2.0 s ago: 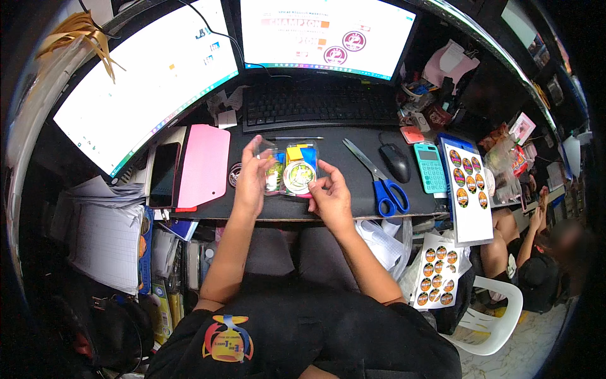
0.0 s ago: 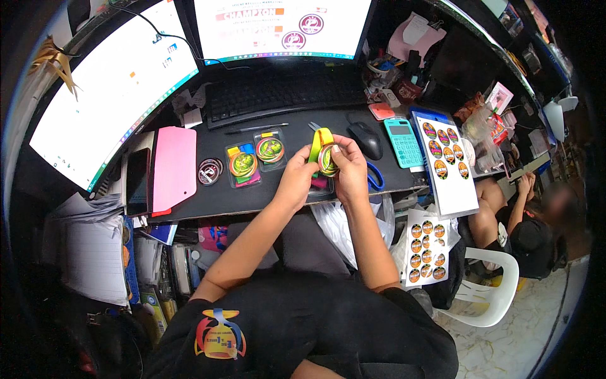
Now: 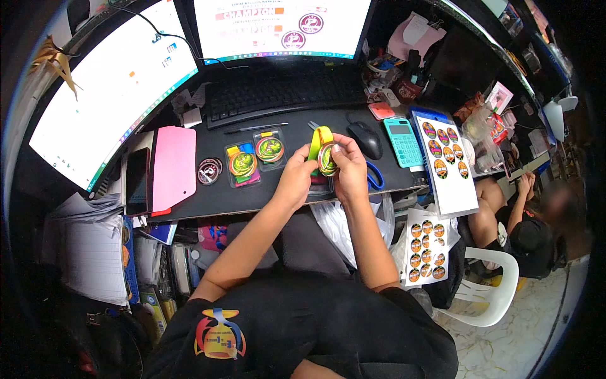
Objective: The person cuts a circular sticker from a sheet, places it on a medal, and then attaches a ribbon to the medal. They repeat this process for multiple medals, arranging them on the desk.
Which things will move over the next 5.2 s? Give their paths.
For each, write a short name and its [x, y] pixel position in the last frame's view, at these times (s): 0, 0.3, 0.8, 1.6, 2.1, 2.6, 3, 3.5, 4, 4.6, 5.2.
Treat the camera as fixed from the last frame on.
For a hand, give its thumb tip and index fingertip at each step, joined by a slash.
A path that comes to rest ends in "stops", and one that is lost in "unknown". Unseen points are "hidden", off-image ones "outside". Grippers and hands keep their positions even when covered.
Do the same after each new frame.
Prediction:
gold medal with rainbow ribbon: [242, 165] [242, 165] [242, 165] [242, 163] [243, 163] [250, 177] [255, 189] [257, 182] [253, 187] [265, 161] [349, 140]
green-faced medal with folded rainbow ribbon: [328, 159] [340, 153] [328, 158] [322, 170] [310, 151] stops
clear plastic pouch: [243, 167] [243, 167] [243, 167] [245, 167] [244, 167] [254, 182] [259, 192] [263, 184] [260, 189] [256, 194] [251, 186]
left hand: [321, 158]/[326, 141] [320, 155]/[323, 139] [308, 161]/[315, 138] [249, 167]/[235, 147] [229, 161]/[229, 148] [234, 155]/[230, 147] [267, 205]/[240, 167] [263, 178]/[244, 159] [232, 175]/[235, 172] [243, 159]/[240, 142] [267, 133]/[264, 136]
right hand: [332, 146]/[332, 136] [348, 139]/[334, 135] [336, 155]/[330, 154] [315, 187]/[318, 167] [239, 190]/[254, 167] [271, 179]/[276, 172] [299, 183]/[302, 178] [286, 186]/[288, 182] [251, 198]/[265, 180] [276, 151]/[279, 154] [370, 125]/[363, 126]

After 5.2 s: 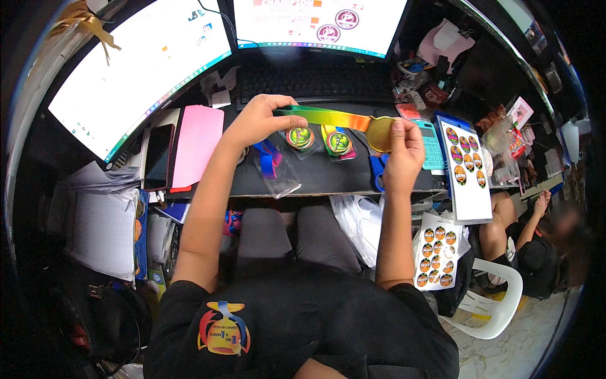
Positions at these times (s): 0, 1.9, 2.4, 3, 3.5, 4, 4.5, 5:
gold medal with rainbow ribbon: [381, 134] [389, 179] [366, 172] [360, 172] [363, 172] [366, 170] [362, 176] [353, 184]
right hand: [401, 122]/[394, 123] [375, 180]/[370, 171] [362, 184]/[361, 169] [352, 204]/[350, 206] [349, 197]/[346, 201] [363, 194]/[360, 195] [344, 202]/[343, 199] [338, 209]/[335, 199]

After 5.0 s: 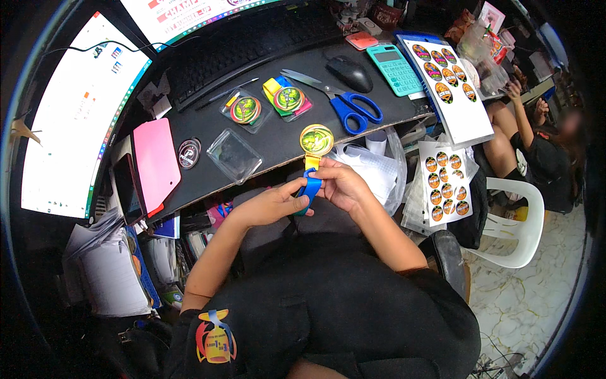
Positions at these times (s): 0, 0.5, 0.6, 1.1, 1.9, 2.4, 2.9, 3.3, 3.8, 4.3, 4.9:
gold medal with rainbow ribbon: [316, 140] [304, 195] [296, 186] [280, 172] [228, 154] [212, 158] stops
round maroon logo sticker: hidden hidden hidden hidden hidden [200, 148] [199, 148] [206, 129] [205, 130] [225, 137] [236, 135]
round maroon logo sticker: [188, 153] [188, 153] [188, 153] [188, 153] [195, 150] [176, 142] [157, 154] [168, 155] [185, 154] stops
round maroon logo sticker: hidden hidden hidden hidden hidden [189, 140] [172, 143] [183, 144] [196, 145] stops
left hand: [309, 202]/[318, 184] [267, 167]/[313, 163] [283, 177]/[312, 161] [292, 186]/[293, 151] [189, 151]/[180, 139] [179, 141]/[174, 138] [159, 150]/[160, 146] [167, 149]/[164, 139] [206, 136]/[206, 113] [227, 142]/[230, 117] [240, 141]/[242, 115]
right hand: [313, 171]/[308, 161] [315, 177]/[301, 167] [321, 169]/[297, 166] [301, 171]/[306, 164] [241, 144]/[247, 137] [213, 130]/[211, 121] [209, 155]/[195, 133] [207, 123]/[200, 112] [210, 123]/[210, 109] [234, 133]/[221, 115] [247, 131]/[237, 116]

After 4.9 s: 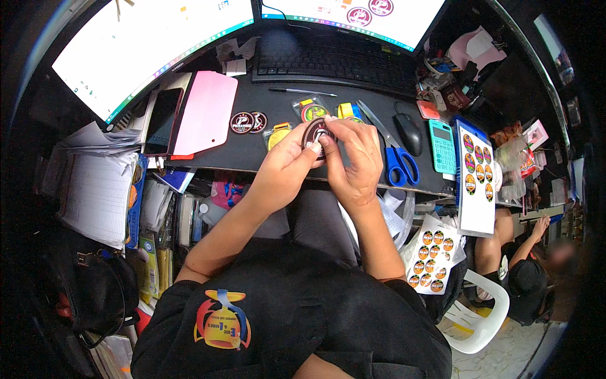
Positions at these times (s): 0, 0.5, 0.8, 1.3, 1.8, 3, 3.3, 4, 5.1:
gold medal with rainbow ribbon: [278, 139] [278, 139] [278, 139] [282, 142] [285, 145] [297, 140] stops
round maroon logo sticker: [318, 136] [320, 137] [317, 137] [307, 146] [320, 132] [297, 141] stops
left hand: [319, 143]/[327, 122] [315, 144]/[327, 125] [317, 147]/[327, 120] [307, 143]/[313, 118] [281, 152]/[271, 129] [285, 135]/[287, 130] [283, 134]/[287, 128] stops
right hand: [327, 139]/[331, 123] [326, 140]/[332, 118] [325, 141]/[330, 117] [319, 147]/[323, 137] [328, 136]/[332, 139] [308, 137]/[312, 136] [311, 136]/[311, 134] stops

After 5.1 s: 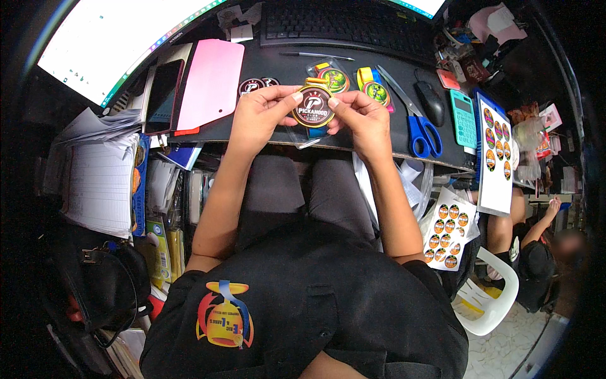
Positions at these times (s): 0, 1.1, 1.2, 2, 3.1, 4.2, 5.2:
gold medal with rainbow ribbon: [313, 105] [314, 105] [314, 105] [320, 106] [316, 106] [315, 98] [310, 90]
round maroon logo sticker: [313, 106] [314, 106] [314, 106] [319, 109] [316, 108] [315, 98] [310, 90]
left hand: [299, 96]/[301, 89] [300, 96]/[303, 89] [300, 96]/[303, 89] [308, 99]/[310, 91] [301, 81]/[319, 68] [282, 55]/[322, 49] [296, 46]/[330, 55]
right hand: [333, 101]/[330, 98] [333, 100]/[330, 98] [333, 99]/[330, 98] [318, 95]/[334, 94] [327, 117]/[327, 118] [311, 94]/[332, 69] [325, 97]/[330, 70]

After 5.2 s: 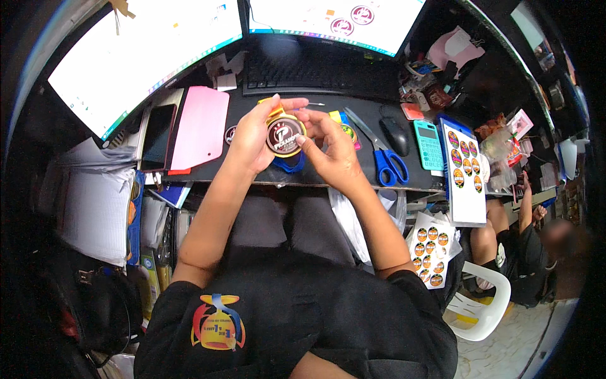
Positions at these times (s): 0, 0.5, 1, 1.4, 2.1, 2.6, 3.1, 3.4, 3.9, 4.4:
gold medal with rainbow ribbon: [285, 135] [283, 128] [296, 136] [358, 198] [349, 160] [342, 166] [341, 168] [343, 167] [344, 168] [338, 172]
round maroon logo sticker: [285, 135] [283, 128] [322, 171] [349, 202] hidden hidden hidden hidden hidden hidden
left hand: [273, 97]/[301, 104] [262, 94]/[290, 97] [293, 95]/[310, 112] [107, 57]/[113, 107] [84, 310]/[147, 317] [309, 192]/[319, 229] [316, 234]/[316, 245] [300, 257]/[303, 252] [305, 267]/[301, 253] [313, 222]/[322, 221]
right hand: [298, 141]/[302, 117] [275, 141]/[297, 106] [291, 143]/[292, 126] [347, 196]/[343, 192] [343, 179]/[341, 168] [313, 223]/[314, 215] [326, 200]/[329, 197] [326, 197]/[330, 193] [324, 196]/[327, 194] [323, 202]/[326, 195]

